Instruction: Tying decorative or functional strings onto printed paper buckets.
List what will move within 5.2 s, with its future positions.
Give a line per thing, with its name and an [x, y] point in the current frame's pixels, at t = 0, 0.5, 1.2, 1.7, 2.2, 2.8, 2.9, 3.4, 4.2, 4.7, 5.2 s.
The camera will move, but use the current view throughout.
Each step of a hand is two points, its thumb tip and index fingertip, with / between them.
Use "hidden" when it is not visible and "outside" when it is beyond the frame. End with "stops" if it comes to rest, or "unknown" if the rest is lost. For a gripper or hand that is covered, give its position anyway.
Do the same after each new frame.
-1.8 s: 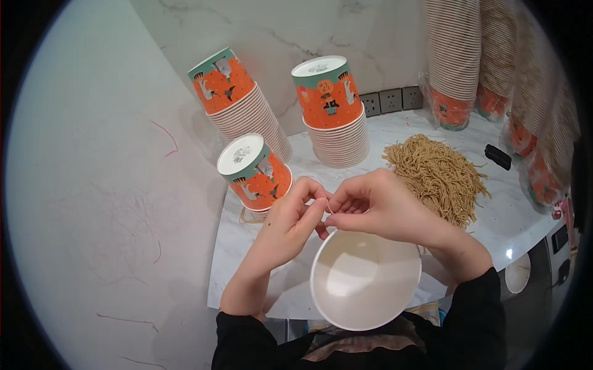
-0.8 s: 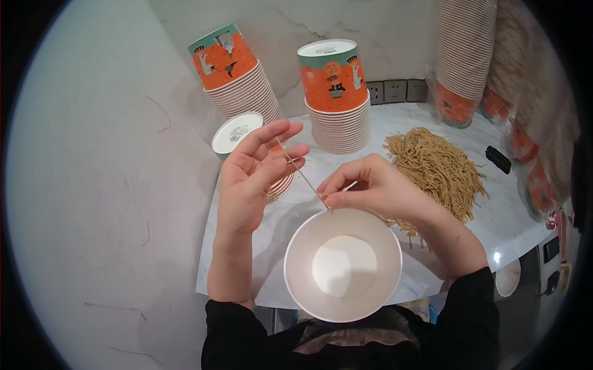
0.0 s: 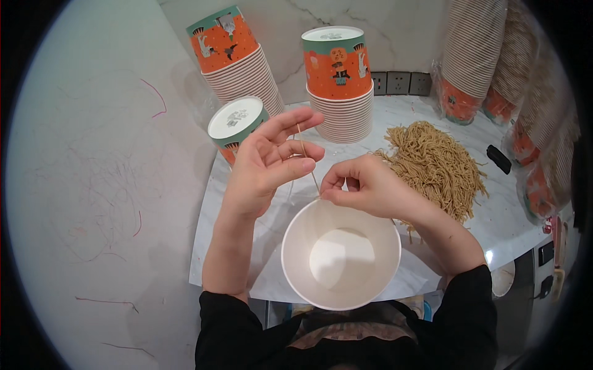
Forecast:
orange printed paper bucket: [341, 253] [354, 271] [343, 263] [342, 260] [341, 258] [341, 258] [341, 258] [341, 257] [339, 257] [338, 257] [336, 251]
tan twine string: [312, 176] [321, 193] [328, 196] [326, 192] [330, 188] [341, 188] [339, 188] [342, 193] [319, 196] [320, 194] [324, 180]
left hand: [310, 166]/[307, 112] [312, 219]/[307, 207] [317, 195]/[313, 195] [313, 194]/[308, 188] [324, 178]/[320, 173] [324, 183]/[325, 180] [322, 183]/[324, 180] [295, 204]/[292, 197] [323, 182]/[321, 174] [321, 179]/[320, 178] [322, 171]/[321, 172]
right hand: [329, 195]/[329, 194] [339, 213]/[339, 215] [333, 184]/[335, 182] [334, 179]/[338, 177] [335, 179]/[335, 176] [330, 204]/[341, 182] [330, 199]/[341, 180] [342, 172]/[342, 166] [339, 194]/[333, 189] [330, 210]/[336, 193] [328, 189]/[337, 177]

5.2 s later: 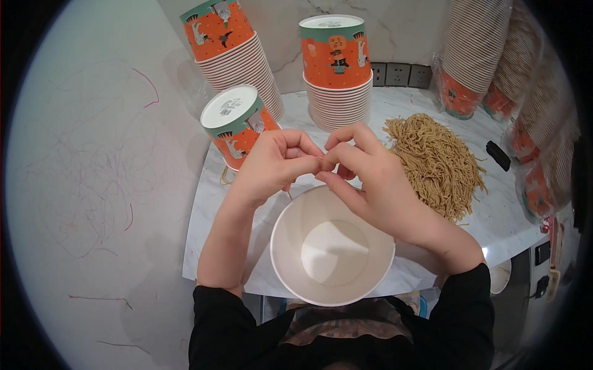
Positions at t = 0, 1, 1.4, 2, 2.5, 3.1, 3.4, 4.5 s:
orange printed paper bucket: [333, 246] [333, 234] [335, 226] [334, 225] [335, 228] [335, 228] [334, 227] [334, 232]
tan twine string: [321, 171] [334, 157] [335, 155] [332, 157] [332, 159] [326, 158] [325, 158] [324, 165]
left hand: [318, 162]/[317, 162] [324, 150]/[328, 141] [328, 147]/[328, 139] [322, 145]/[319, 133] [322, 158]/[322, 156] [314, 152]/[314, 155] [312, 155]/[311, 156] [311, 160]/[312, 153]
right hand: [325, 181]/[335, 168] [338, 144]/[338, 144] [339, 141]/[341, 141] [334, 151]/[336, 150] [332, 156]/[332, 154] [332, 163]/[332, 151] [333, 158]/[333, 153] [335, 167]/[336, 169]

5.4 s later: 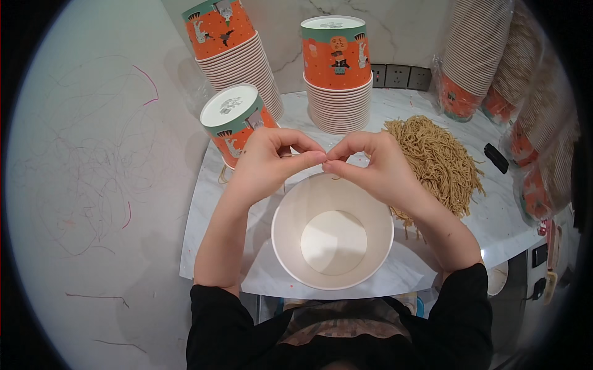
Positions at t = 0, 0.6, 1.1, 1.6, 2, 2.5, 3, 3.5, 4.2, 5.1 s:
tan twine string: [328, 166] [322, 163] [323, 161] [319, 160] [316, 157] [319, 156] [321, 157] [337, 179] [329, 165] [333, 158]
left hand: [320, 159]/[318, 155] [309, 159]/[313, 157] [310, 152]/[310, 145] [304, 153]/[307, 150] [297, 143]/[306, 140] [307, 154]/[307, 157] [313, 151]/[308, 156] [325, 152]/[321, 151] [302, 140]/[307, 138] [308, 142]/[320, 129]
right hand: [329, 167]/[331, 164] [326, 162]/[328, 164] [333, 165]/[338, 162] [333, 167]/[336, 164] [328, 164]/[329, 163] [326, 161]/[331, 155] [327, 164]/[335, 160] [335, 164]/[337, 156] [328, 156]/[327, 151] [334, 146]/[329, 141]

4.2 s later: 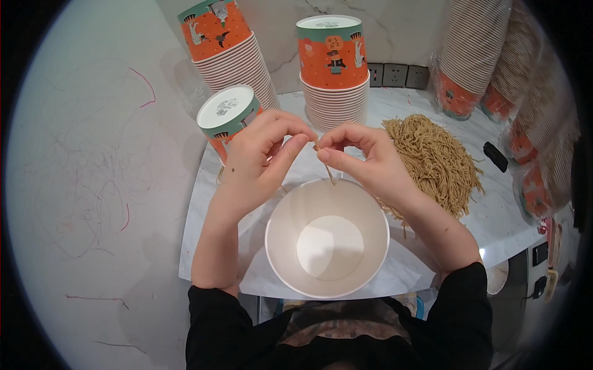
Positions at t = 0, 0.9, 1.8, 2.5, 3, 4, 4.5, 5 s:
orange printed paper bucket: [328, 239] [328, 238] [328, 238] [327, 239] [325, 240] [328, 254] [327, 255] [327, 250]
tan twine string: [325, 166] [328, 158] [332, 159] [327, 159] [325, 165] [341, 184] stops
left hand: [297, 140]/[302, 139] [304, 143]/[315, 130] [315, 145]/[324, 131] [311, 140]/[323, 130] [312, 143]/[321, 136] [338, 173]/[343, 170] stops
right hand: [324, 156]/[323, 152] [330, 147]/[325, 142] [333, 150]/[330, 146] [347, 144]/[340, 145] [338, 161]/[334, 158] [345, 179]/[343, 175] [349, 176]/[342, 161] [347, 176]/[344, 167]

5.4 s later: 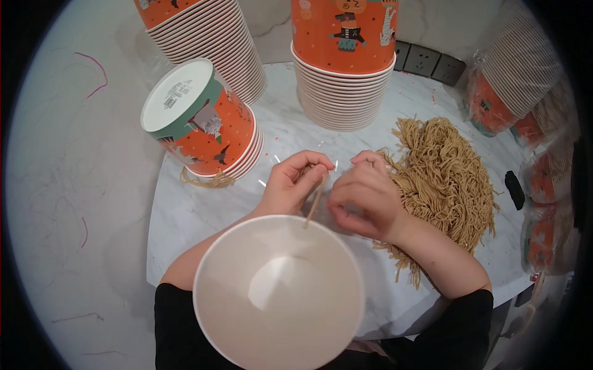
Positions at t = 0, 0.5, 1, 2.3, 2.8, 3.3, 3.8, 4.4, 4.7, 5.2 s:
orange printed paper bucket: [279, 291] [286, 286] [287, 284] [278, 281] [306, 276] [312, 273] [308, 270] [319, 271] [320, 278] [321, 273]
tan twine string: [316, 198] [313, 205] [315, 204] [316, 216] [323, 202] [327, 201] [329, 198] [339, 198] [356, 174] [423, 117]
left hand: [322, 173]/[330, 171] [322, 179]/[330, 175] [323, 179]/[330, 175] [321, 175]/[324, 171] [319, 186]/[334, 172] [322, 201]/[324, 205] [325, 202]/[328, 201] [328, 188]/[336, 186] [315, 193]/[324, 192] [297, 182]/[303, 178]
right hand: [339, 209]/[337, 203] [331, 203]/[329, 194] [334, 198]/[331, 190] [320, 231]/[320, 222] [331, 211]/[329, 200] [338, 210]/[332, 199] [339, 207]/[332, 199] [362, 136]/[338, 137] [388, 129]/[366, 128] [514, 95]/[502, 79]

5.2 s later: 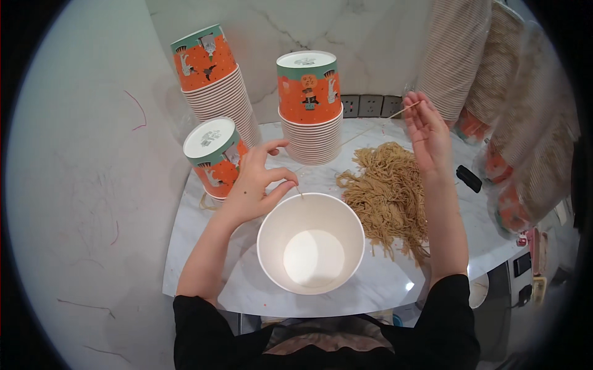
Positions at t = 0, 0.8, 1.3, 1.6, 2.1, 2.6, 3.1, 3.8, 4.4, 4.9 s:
orange printed paper bucket: [310, 244] [310, 252] [310, 252] [310, 252] [310, 252] [306, 228] [339, 221] [340, 222] [332, 207] [331, 213]
tan twine string: [357, 136] [350, 194] [356, 218] [354, 227] [356, 214] [365, 185] [350, 223] [348, 219] [356, 204] [352, 206]
left hand: [288, 187]/[292, 184] [338, 222]/[346, 186] [341, 218]/[333, 229] [345, 228]/[325, 246] [341, 209]/[330, 230] [306, 285]/[325, 265] [331, 225]/[334, 182] [331, 232]/[339, 189] [340, 226]/[348, 181] [343, 229]/[351, 180]
right hand: [422, 102]/[415, 96] [371, 193]/[363, 172] [361, 221]/[365, 214] [355, 228]/[356, 224] [348, 222]/[342, 211] [372, 189]/[372, 176] [357, 225]/[359, 216] [358, 217]/[358, 213] [368, 196]/[366, 188] [363, 204]/[359, 192]

